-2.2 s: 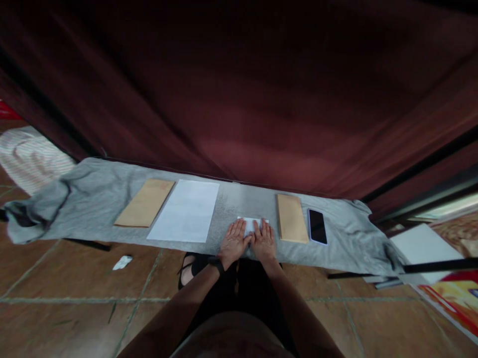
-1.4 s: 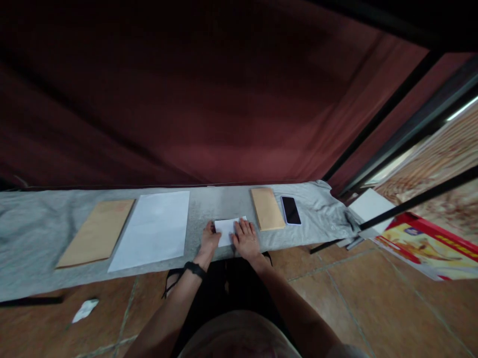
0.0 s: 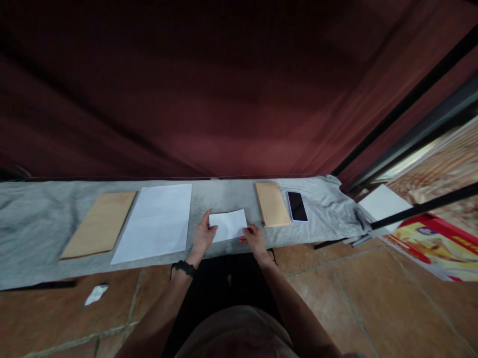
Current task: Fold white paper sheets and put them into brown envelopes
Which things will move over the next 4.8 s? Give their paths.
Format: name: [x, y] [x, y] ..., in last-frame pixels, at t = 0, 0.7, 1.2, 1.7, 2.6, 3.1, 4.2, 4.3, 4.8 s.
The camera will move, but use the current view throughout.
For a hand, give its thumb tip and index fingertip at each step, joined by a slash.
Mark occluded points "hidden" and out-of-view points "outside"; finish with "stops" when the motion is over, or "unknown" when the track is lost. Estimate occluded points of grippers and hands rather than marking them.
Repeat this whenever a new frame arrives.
right hand: [243, 228]/[241, 228] [240, 234]/[237, 221] [238, 235]/[239, 222] [232, 234]/[231, 221] [242, 231]/[239, 218] [240, 236]/[239, 225] [248, 248]/[241, 237] stops

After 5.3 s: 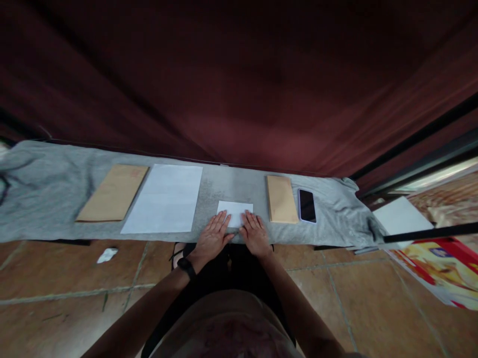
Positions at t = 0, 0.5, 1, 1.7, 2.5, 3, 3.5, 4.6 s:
left hand: [232, 235]/[231, 217] [230, 235]/[230, 218] [218, 227]/[229, 220] [228, 218]/[227, 210] [224, 207]/[222, 192] [242, 227]/[238, 211] [239, 218]/[236, 204] [234, 222]/[229, 207]
right hand: [241, 229]/[242, 216] [232, 222]/[234, 209] [242, 219]/[247, 207] [245, 211]/[240, 208] [256, 215]/[254, 213] [251, 214]/[251, 206] [244, 220]/[243, 208] [239, 221]/[240, 209]

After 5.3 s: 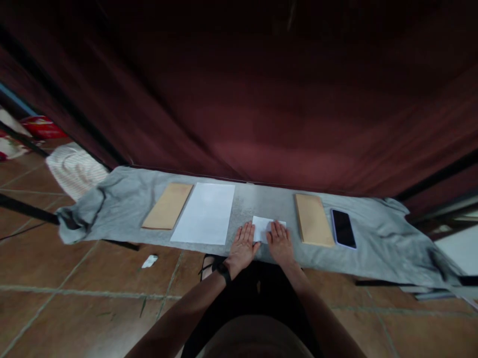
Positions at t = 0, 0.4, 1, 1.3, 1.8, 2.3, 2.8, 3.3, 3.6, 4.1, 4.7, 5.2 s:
left hand: [258, 244]/[255, 227] [258, 245]/[257, 229] [259, 261]/[262, 242] [259, 262]/[261, 241] [265, 255]/[264, 238] [264, 234]/[260, 220] [271, 248]/[273, 234] [268, 248]/[270, 235] [260, 243]/[267, 236] [258, 239]/[264, 236] [258, 223]/[255, 213] [255, 225]/[255, 212]
right hand: [269, 236]/[270, 225] [259, 231]/[257, 221] [264, 233]/[264, 221] [275, 239]/[277, 226] [275, 254]/[273, 240] [275, 254]/[275, 239] [278, 249]/[277, 236] [277, 240]/[278, 227] [277, 240]/[278, 227] [279, 242]/[276, 233] [290, 223]/[286, 225] [273, 234]/[273, 223]

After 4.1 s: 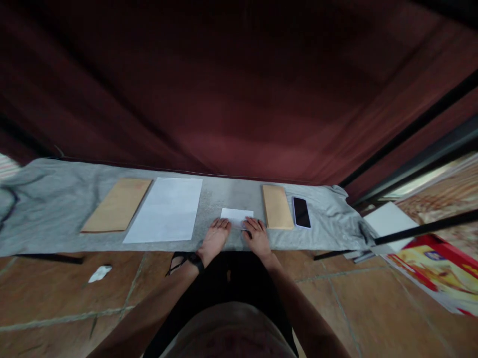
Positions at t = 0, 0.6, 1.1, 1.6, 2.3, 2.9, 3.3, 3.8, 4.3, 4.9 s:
left hand: [225, 231]/[232, 227] [226, 215]/[223, 206] [223, 217]/[223, 205] [241, 225]/[237, 212] [241, 230]/[241, 216] [234, 235]/[229, 219] [238, 246]/[238, 228] [238, 246]/[238, 230] [236, 245]/[235, 227] [238, 228]/[237, 215]
right hand: [246, 231]/[243, 223] [256, 212]/[252, 215] [240, 225]/[241, 214] [242, 227]/[239, 214] [246, 227]/[245, 216] [242, 231]/[244, 219] [242, 232]/[243, 220] [239, 230]/[239, 219] [246, 232]/[251, 220] [246, 234]/[250, 220]

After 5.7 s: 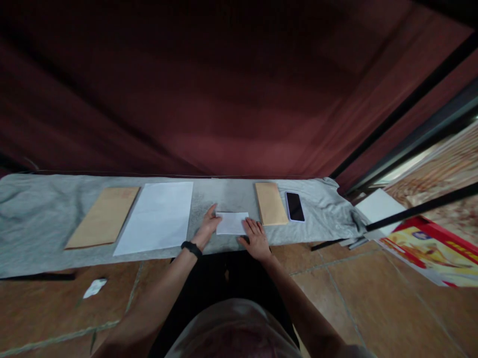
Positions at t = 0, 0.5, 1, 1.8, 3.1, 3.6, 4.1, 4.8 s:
brown paper envelope: [105, 216] [105, 216] [105, 216] [105, 216] [96, 218] hidden hidden [209, 213]
left hand: [221, 218]/[218, 206] [218, 222]/[217, 227] [220, 225]/[218, 231] [233, 223]/[230, 214] [101, 220]/[73, 232] unknown
right hand: [243, 236]/[243, 222] [249, 214]/[247, 219] [239, 224]/[239, 211] [235, 227]/[236, 216] [231, 228]/[231, 216] [231, 227]/[231, 215] [228, 223]/[228, 213] [231, 221]/[229, 220]

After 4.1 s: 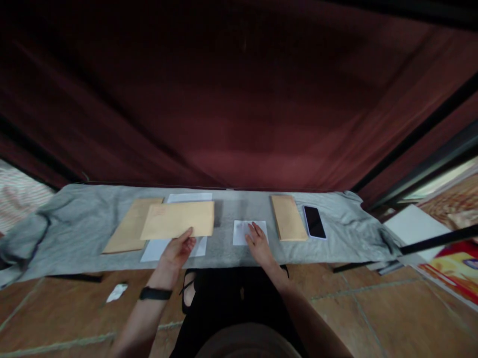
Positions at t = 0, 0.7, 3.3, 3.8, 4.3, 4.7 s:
brown paper envelope: hidden [234, 225] [258, 259] [256, 264] [237, 254] [192, 228]

